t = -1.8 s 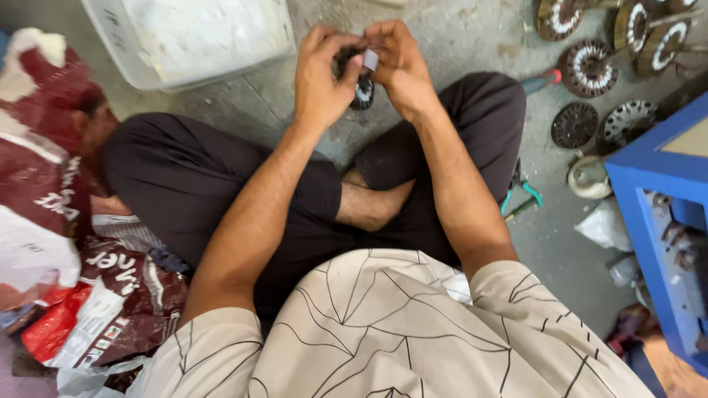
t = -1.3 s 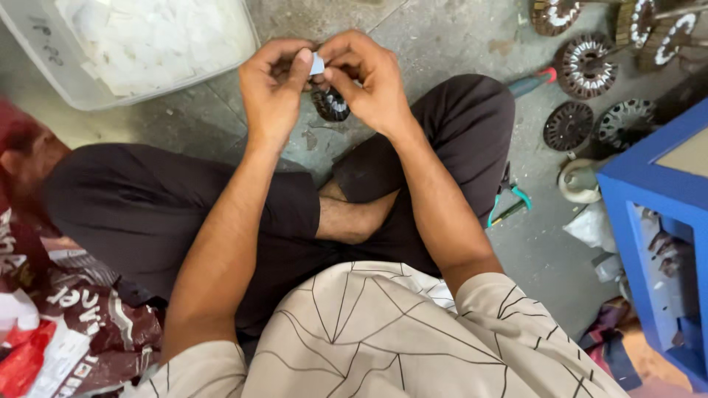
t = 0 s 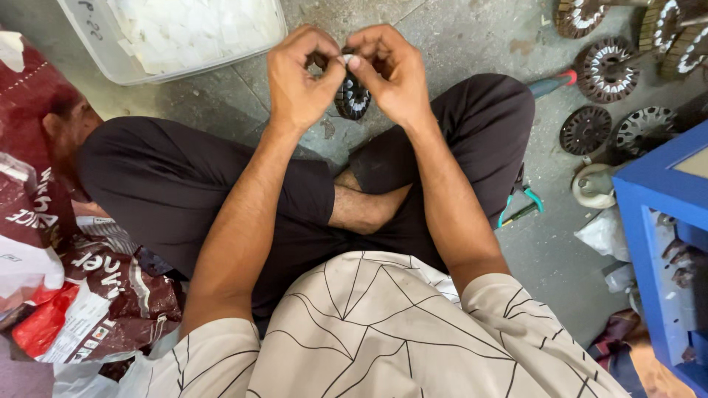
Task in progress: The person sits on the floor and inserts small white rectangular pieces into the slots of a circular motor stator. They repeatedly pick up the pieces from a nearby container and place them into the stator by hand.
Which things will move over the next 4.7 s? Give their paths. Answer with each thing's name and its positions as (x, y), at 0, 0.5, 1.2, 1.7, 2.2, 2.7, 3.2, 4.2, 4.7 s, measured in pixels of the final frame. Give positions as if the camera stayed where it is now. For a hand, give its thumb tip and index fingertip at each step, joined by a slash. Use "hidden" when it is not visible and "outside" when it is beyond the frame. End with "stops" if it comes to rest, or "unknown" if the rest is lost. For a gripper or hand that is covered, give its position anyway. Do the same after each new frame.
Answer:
dark stator with shaft and white inserts: (352, 93) (353, 89) (351, 77) (350, 77) (349, 80) (356, 86) (366, 66) stops
small white insulation piece: (347, 59) (373, 63) (360, 70) (351, 75) hidden hidden hidden hidden hidden
left hand: (337, 58)/(332, 60) (354, 69)/(342, 59) (334, 56)/(334, 53) (336, 55)/(333, 55) (345, 58)/(332, 57) (350, 57)/(334, 60) (185, 271)/(204, 284) (282, 282)/(293, 294) (276, 274)/(289, 284)
right hand: (354, 62)/(356, 53) (378, 69)/(379, 57) (355, 80)/(351, 73) (355, 81)/(357, 67) (357, 107)/(361, 97) outside (494, 241)/(514, 241) (485, 264)/(514, 259) (489, 201)/(516, 188)

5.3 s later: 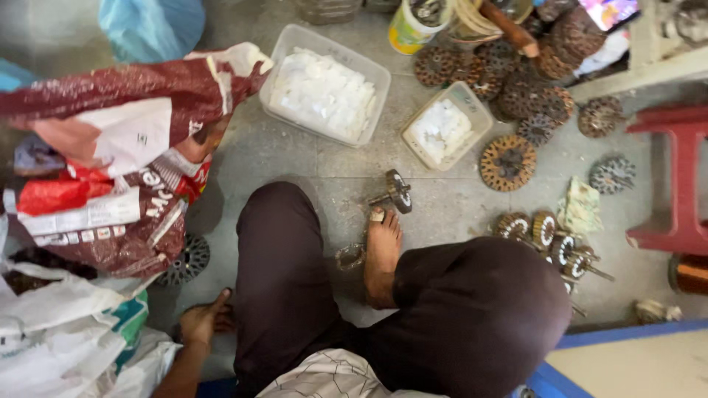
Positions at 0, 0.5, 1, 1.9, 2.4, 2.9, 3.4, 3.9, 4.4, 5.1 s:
dark stator with shaft and white inserts: (398, 191) (403, 203) (405, 178) (389, 177) (392, 180) (391, 189) (391, 189) (391, 189) (391, 189) (389, 183)
small white insulation piece: hidden hidden hidden hidden hidden (370, 117) (399, 161) (411, 187) (408, 194) (399, 188)
left hand: (228, 287)/(229, 303) (319, 207)/(307, 223) (408, 164)/(396, 166) (394, 169)/(390, 160) (389, 168)/(383, 161) (368, 128)/(357, 114) (397, 163)/(394, 158) (409, 186)/(408, 180) (405, 194)/(404, 189) (382, 174)/(380, 165)
right hand: (422, 285)/(438, 281) (394, 218)/(403, 186) (406, 175)/(407, 158) (346, 106)/(349, 100) (359, 111)/(363, 110) (371, 118)/(377, 113) (424, 172)/(423, 172) (416, 193)/(418, 190) (410, 194)/(414, 194) (399, 194)/(403, 183)

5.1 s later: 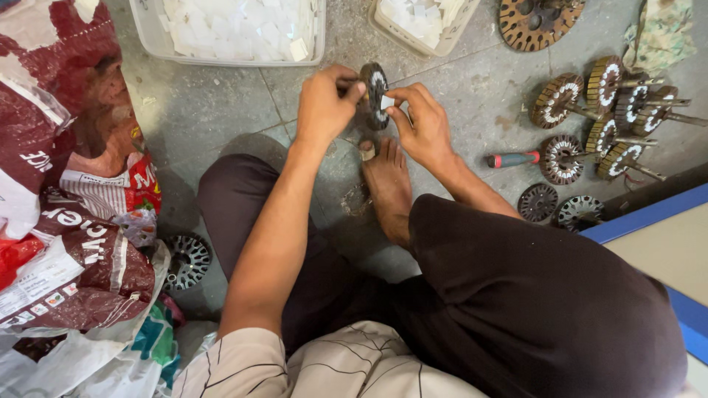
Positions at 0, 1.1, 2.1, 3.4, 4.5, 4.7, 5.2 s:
small white insulation piece: (387, 102) (374, 79) (374, 84) hidden hidden hidden hidden
small white insulation piece: hidden hidden hidden (381, 73) (385, 82) (382, 88) (378, 90)
left hand: (361, 87)/(354, 74) (361, 82)/(358, 80) (361, 78)/(355, 68) (372, 76)/(375, 68) (377, 92)/(375, 86) (360, 92)/(353, 75) (359, 91)/(354, 76)
right hand: (390, 110)/(390, 93) (378, 90)/(375, 82) (379, 89)/(379, 84) (383, 92)/(384, 82) (389, 90)/(387, 74) (385, 93)/(384, 79) (379, 98)/(375, 91)

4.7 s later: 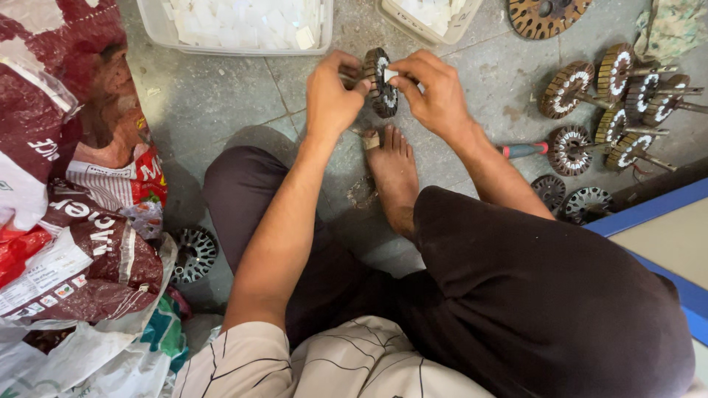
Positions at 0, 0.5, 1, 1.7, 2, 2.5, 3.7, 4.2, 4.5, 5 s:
small white insulation piece: hidden hidden hidden hidden hidden hidden (328, 18) (397, 78) (399, 91) (395, 81)
left hand: (367, 80)/(360, 63) (366, 79)/(361, 64) (367, 81)/(363, 64) (385, 78)/(360, 61) (389, 70)/(356, 52) (387, 73)/(361, 65) (343, 43)/(331, 36) (389, 79)/(385, 74) (394, 91)/(388, 87) (385, 93)/(386, 87)
right hand: (393, 80)/(393, 66) (387, 86)/(383, 79) (389, 82)/(388, 77) (340, 10)/(336, 1) (295, 8)/(278, 7) (288, 17)/(274, 9) outside (410, 77)/(413, 69) (406, 94)/(411, 85) (399, 88)/(396, 73)

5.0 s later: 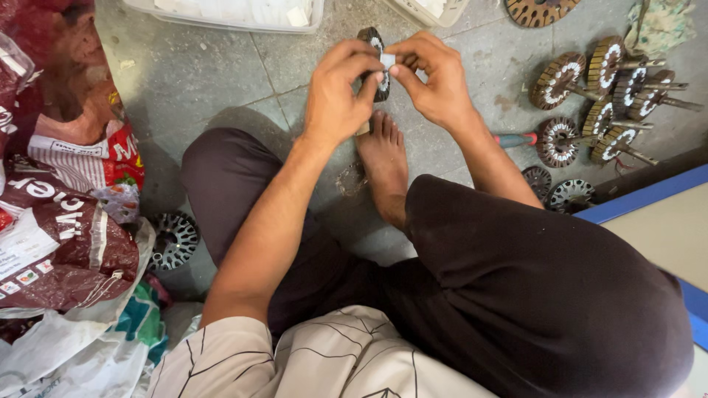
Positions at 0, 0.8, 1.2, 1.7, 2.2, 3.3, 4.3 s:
dark stator with shaft and white inserts: (374, 64) (372, 63) (372, 62) (373, 64) (412, 67) hidden hidden
small white insulation piece: (387, 61) (374, 69) (377, 70) (377, 76) hidden hidden hidden
left hand: (377, 74)/(378, 66) (360, 73)/(353, 58) (359, 68)/(354, 59) (361, 75)/(354, 65) (400, 90)/(409, 68) (213, 206)/(207, 199) (136, 262)/(132, 265)
right hand: (392, 69)/(389, 52) (388, 78)/(379, 68) (382, 77)/(385, 55) (383, 76)/(380, 70) (410, 92)/(429, 63) (502, 7)/outside outside

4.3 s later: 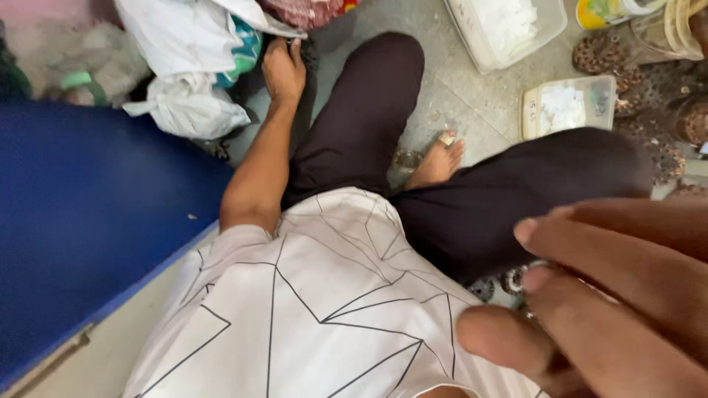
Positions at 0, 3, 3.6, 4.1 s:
left hand: (300, 26)/(290, 26) (499, 103)/(505, 92) (493, 121)/(496, 118) (487, 118)/(489, 115)
right hand: (481, 293)/(496, 250) (521, 112)/(527, 114) (497, 130)/(500, 131) (486, 127)/(488, 127)

